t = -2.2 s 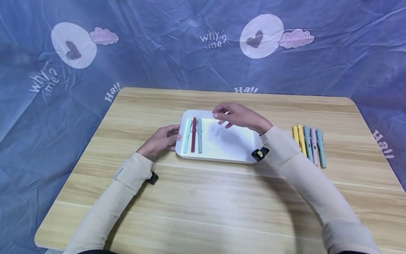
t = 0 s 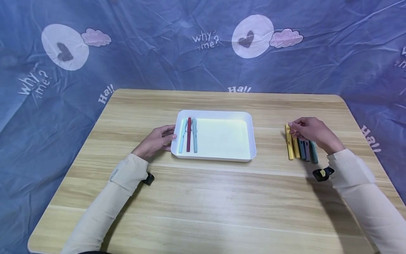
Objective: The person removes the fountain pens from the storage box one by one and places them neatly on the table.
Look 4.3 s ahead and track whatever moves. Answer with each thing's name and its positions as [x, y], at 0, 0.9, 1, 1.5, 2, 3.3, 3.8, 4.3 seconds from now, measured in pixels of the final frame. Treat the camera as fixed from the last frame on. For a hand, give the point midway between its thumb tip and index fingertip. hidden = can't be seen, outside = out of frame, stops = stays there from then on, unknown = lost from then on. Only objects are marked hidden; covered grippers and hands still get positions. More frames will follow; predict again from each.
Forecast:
yellow fountain pen: [289, 142] [289, 141] [289, 141] [286, 141] [283, 140] [274, 119] [261, 112] [244, 108]
right hand: [295, 125] [293, 138] [292, 138] [288, 140] [287, 139] [281, 115] [268, 106] [248, 103]

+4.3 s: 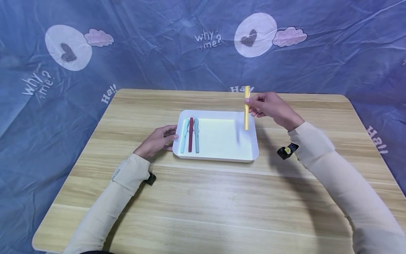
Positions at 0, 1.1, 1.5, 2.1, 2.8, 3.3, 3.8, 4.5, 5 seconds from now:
yellow fountain pen: [247, 108] [214, 119] [209, 124] [204, 132] stops
right hand: [251, 103] [217, 116] [211, 121] [207, 130] [206, 134] [206, 133] [206, 132] [209, 129] [213, 114]

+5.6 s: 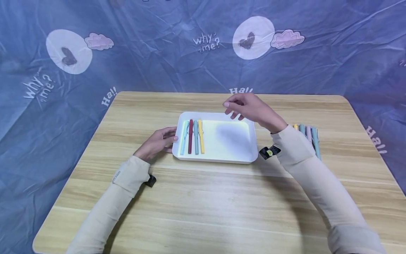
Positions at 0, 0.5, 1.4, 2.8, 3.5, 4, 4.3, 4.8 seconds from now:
yellow fountain pen: [296, 128] [296, 128] [296, 128] [300, 143] [297, 142] [293, 142] [289, 141] [284, 132]
right hand: [228, 104] [250, 100] [289, 109] [305, 134] [302, 139] [298, 141] [293, 139] [290, 128]

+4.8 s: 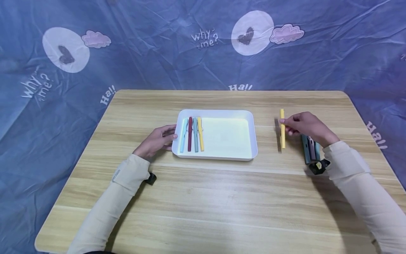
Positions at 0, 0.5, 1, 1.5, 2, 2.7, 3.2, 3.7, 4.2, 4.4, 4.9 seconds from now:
yellow fountain pen: [283, 128] [279, 117] [269, 112] [249, 108] [231, 108] [213, 124] [209, 129] [206, 132] stops
right hand: [289, 125] [286, 112] [276, 106] [254, 102] [235, 103] [217, 120] [212, 125] [209, 129] stops

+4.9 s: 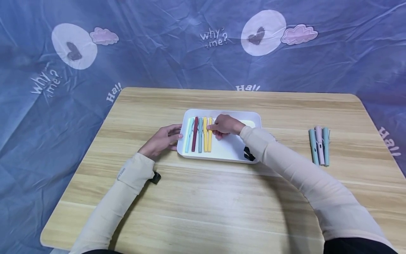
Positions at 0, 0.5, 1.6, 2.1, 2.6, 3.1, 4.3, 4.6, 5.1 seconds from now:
right hand: [215, 131] [216, 133] [220, 118] [255, 108] [293, 110] [315, 118] [320, 141] [318, 145] [317, 146]

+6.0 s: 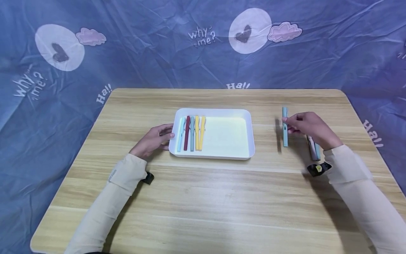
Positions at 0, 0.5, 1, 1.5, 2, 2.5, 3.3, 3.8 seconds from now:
teal fountain pen: [285, 127] [274, 117] [256, 112] [237, 112] [219, 118] [213, 125] [211, 135] [208, 134]
right hand: [291, 122] [280, 112] [261, 106] [242, 108] [222, 113] [216, 122] [213, 131] [212, 130]

